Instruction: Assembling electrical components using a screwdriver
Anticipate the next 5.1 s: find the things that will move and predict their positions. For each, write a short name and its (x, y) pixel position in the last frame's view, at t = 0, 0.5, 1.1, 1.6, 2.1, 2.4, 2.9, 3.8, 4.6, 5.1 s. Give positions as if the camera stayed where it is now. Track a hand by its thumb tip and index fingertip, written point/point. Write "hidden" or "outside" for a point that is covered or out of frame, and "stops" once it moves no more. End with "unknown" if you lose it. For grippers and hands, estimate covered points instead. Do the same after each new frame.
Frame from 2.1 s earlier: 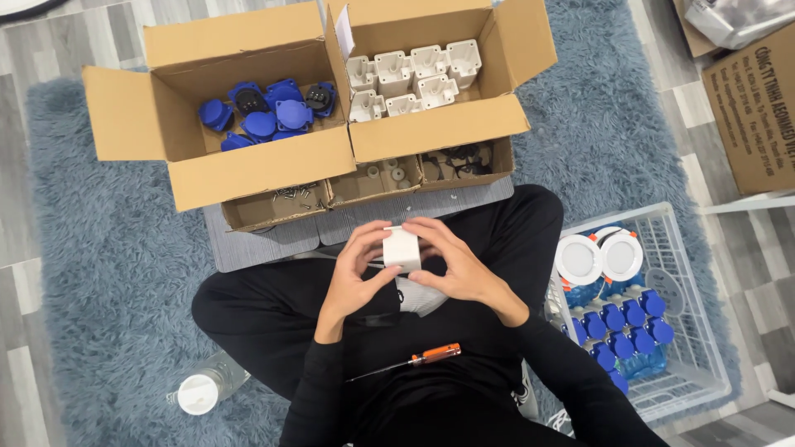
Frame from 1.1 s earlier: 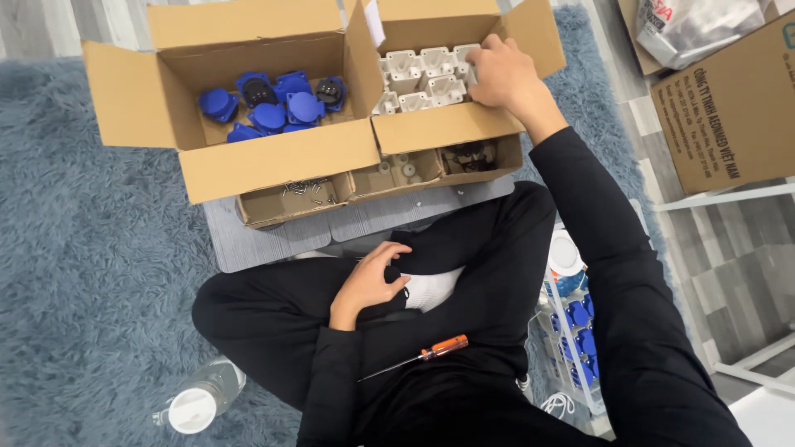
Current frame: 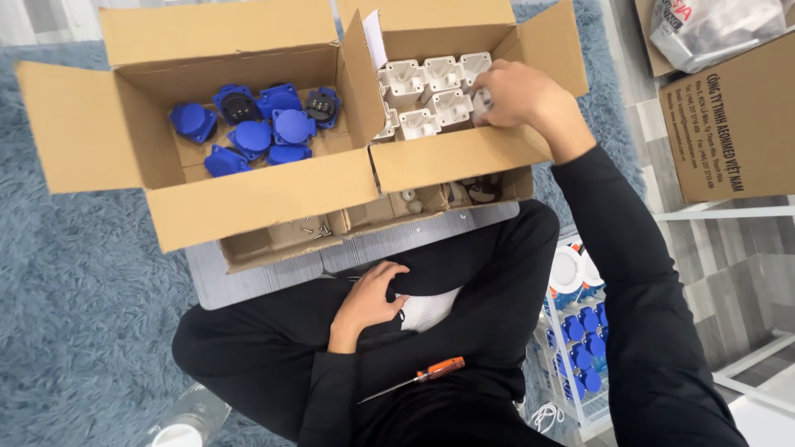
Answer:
white plastic socket housing: (482, 103) (499, 114) stops
white socket with blue cap: (591, 381) (591, 381) (591, 381) (599, 392) (631, 374) (573, 295) (404, 285) (387, 260) stops
left hand: (403, 298)/(406, 272) (413, 294)/(412, 268) (404, 294)/(399, 283) (407, 297)/(398, 290) (409, 298)/(400, 287) (447, 304)/(447, 283) (422, 305)/(407, 270) (382, 267)/(387, 251) (395, 259)/(371, 265) (386, 270)/(391, 254)
right hand: (486, 119)/(472, 92) (636, 178)/(652, 151) (669, 362)/(679, 353) (579, 395)/(586, 386) (652, 369)/(641, 360) (601, 303)/(591, 278) (419, 295)/(409, 268) (418, 256)/(415, 240) (421, 256)/(422, 240) (433, 246)/(441, 233)

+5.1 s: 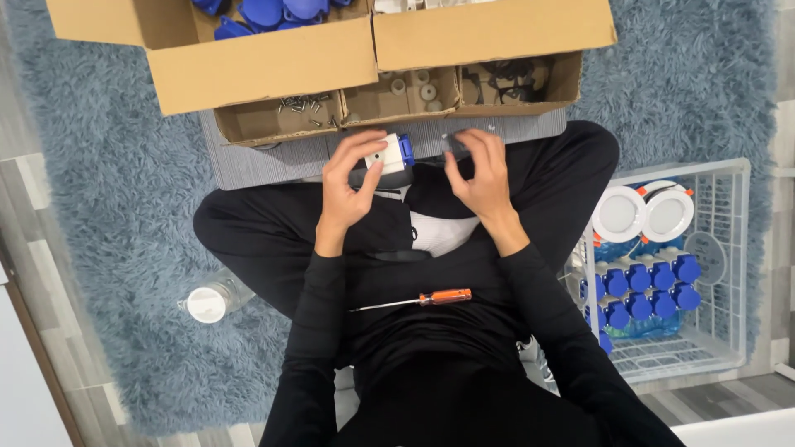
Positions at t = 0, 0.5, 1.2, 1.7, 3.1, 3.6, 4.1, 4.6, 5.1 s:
orange-handled screwdriver: (429, 299) (429, 299) (429, 299) (429, 299) (429, 299) (425, 301) (503, 203) (512, 169) (512, 168)
left hand: (382, 161)/(388, 143) (402, 170)/(380, 141) (398, 160)/(365, 155) (384, 158)/(381, 148) (404, 169)/(395, 149) (405, 169)/(398, 151) stops
right hand: (447, 150)/(456, 134) (441, 148)/(444, 135) (386, 175)/(399, 136) (386, 175)/(399, 134) (427, 243)/(427, 231) (436, 308)/(435, 297) (535, 202)/(532, 187) (545, 171)/(545, 160) (543, 168)/(541, 158)

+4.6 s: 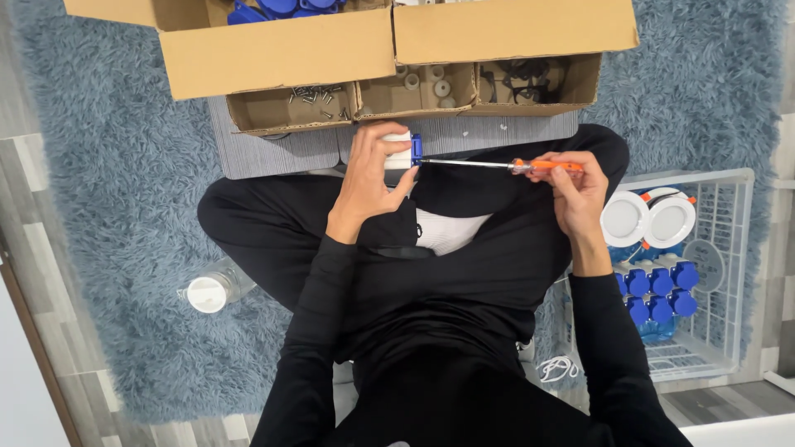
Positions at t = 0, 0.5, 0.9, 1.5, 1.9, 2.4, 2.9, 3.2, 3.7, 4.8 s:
orange-handled screwdriver: (522, 165) (521, 164) (520, 166) (517, 166) (513, 170) (512, 165) (510, 162) (513, 156) (512, 157) (522, 140)
left hand: (416, 165)/(410, 146) (416, 166)/(410, 146) (417, 166)/(411, 145) (413, 167)/(410, 145) (410, 166)/(408, 144) (409, 165)/(407, 143) (407, 166)/(405, 144) (407, 165)/(403, 145) (404, 166)/(399, 148) (415, 149)/(406, 131)
right hand: (557, 167)/(557, 157) (555, 164)/(554, 155) (556, 165)/(555, 155) (538, 171)/(542, 158) (550, 155)/(537, 153) (550, 147)/(532, 148) (541, 147)/(529, 144) (534, 153)/(541, 135) (534, 154)/(541, 133) (556, 128)/(544, 134)

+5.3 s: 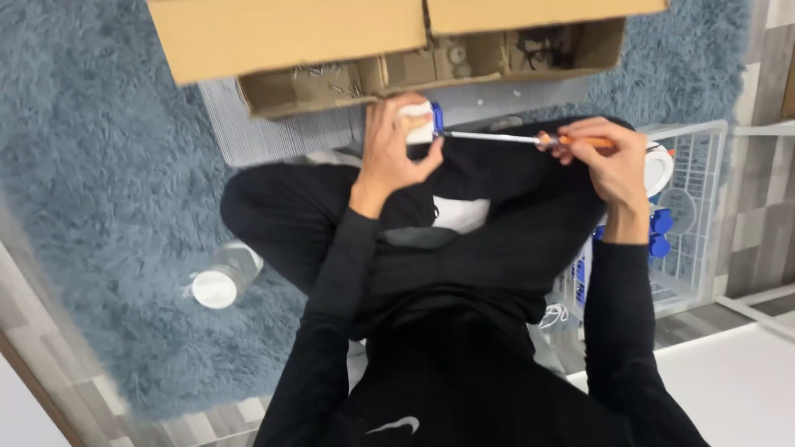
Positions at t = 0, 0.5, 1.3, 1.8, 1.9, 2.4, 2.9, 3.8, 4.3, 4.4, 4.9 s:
orange-handled screwdriver: (547, 142) (549, 131) (547, 133) (544, 126) (548, 119) (539, 123) (533, 122) (523, 125) stops
left hand: (437, 137)/(427, 116) (447, 137)/(445, 124) (460, 132)/(463, 126) (335, 84)/(323, 96) (337, 90)/(329, 103) (429, 129)/(419, 90) (427, 130)/(438, 121) (437, 138)/(441, 125) (432, 139)/(438, 127) (431, 139)/(437, 129) (431, 139)/(436, 113)
right hand: (569, 145)/(571, 137) (573, 130)/(574, 122) (568, 136)/(570, 126) (572, 138)/(573, 126) (575, 137)/(576, 121) (588, 121)/(580, 109) (580, 116)/(571, 109) (547, 129)/(551, 112) (552, 110)/(546, 106) (549, 115)/(549, 103) (550, 106)/(550, 127)

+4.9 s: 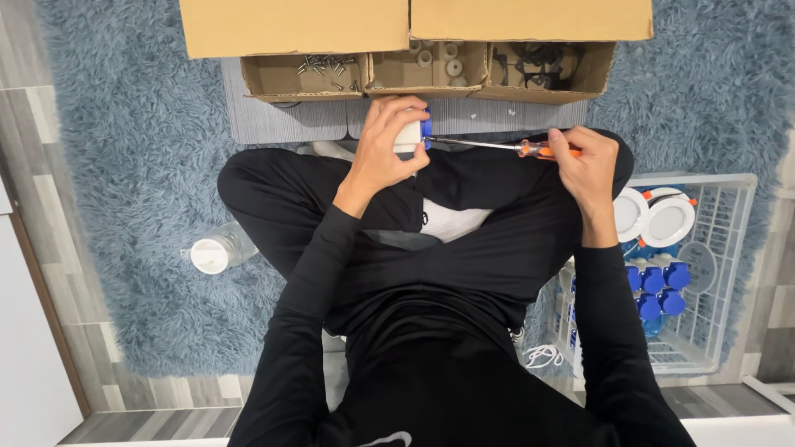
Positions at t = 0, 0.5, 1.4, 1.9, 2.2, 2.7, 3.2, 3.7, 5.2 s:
orange-handled screwdriver: (528, 148) (533, 150) (542, 148) (556, 147) (554, 140) (547, 146) (549, 150) (540, 153) (541, 153)
left hand: (424, 143)/(429, 116) (428, 142)/(430, 119) (443, 134)/(444, 127) (358, 75)/(340, 87) (421, 131)/(401, 111) (437, 140)/(433, 99) (437, 135)/(434, 129) stops
right hand: (553, 129)/(552, 151) (556, 140)/(552, 145) (570, 143)/(566, 136) (585, 148)/(585, 140) (589, 150)/(584, 137) (587, 151)/(580, 137) (590, 154)/(582, 142) (581, 152)/(572, 143) (582, 155)/(573, 145)

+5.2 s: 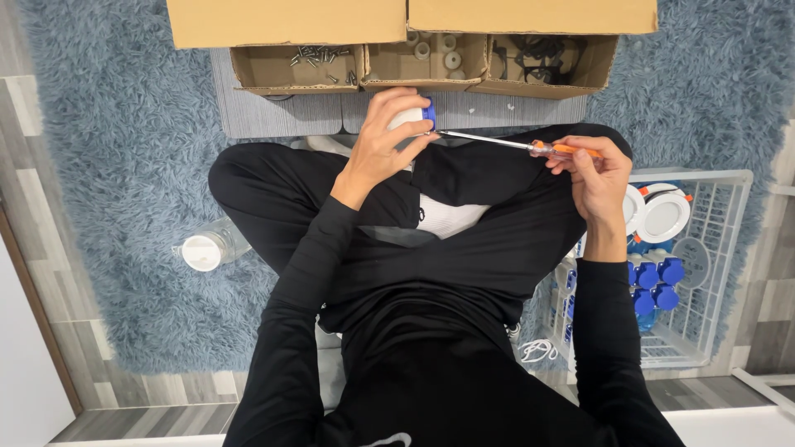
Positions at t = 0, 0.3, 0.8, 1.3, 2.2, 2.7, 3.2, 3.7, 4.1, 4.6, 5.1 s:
left hand: (434, 129)/(434, 126) (434, 137)/(436, 123) (324, 76)/(330, 62) (429, 135)/(420, 88) (434, 136)/(432, 126) (425, 135)/(429, 127) (425, 137)/(425, 134) (426, 135)/(434, 122) (427, 137)/(437, 120) (432, 133)/(433, 121) (422, 123)/(416, 120)
right hand: (582, 150)/(573, 140) (587, 150)/(576, 139) (587, 147)/(580, 140) (588, 147)/(578, 135) (583, 145)/(572, 138) (580, 146)/(571, 139) (578, 147)/(569, 140) (570, 149)/(563, 140) (582, 121)/(559, 134) (569, 142)/(566, 133) (578, 152)/(574, 141)

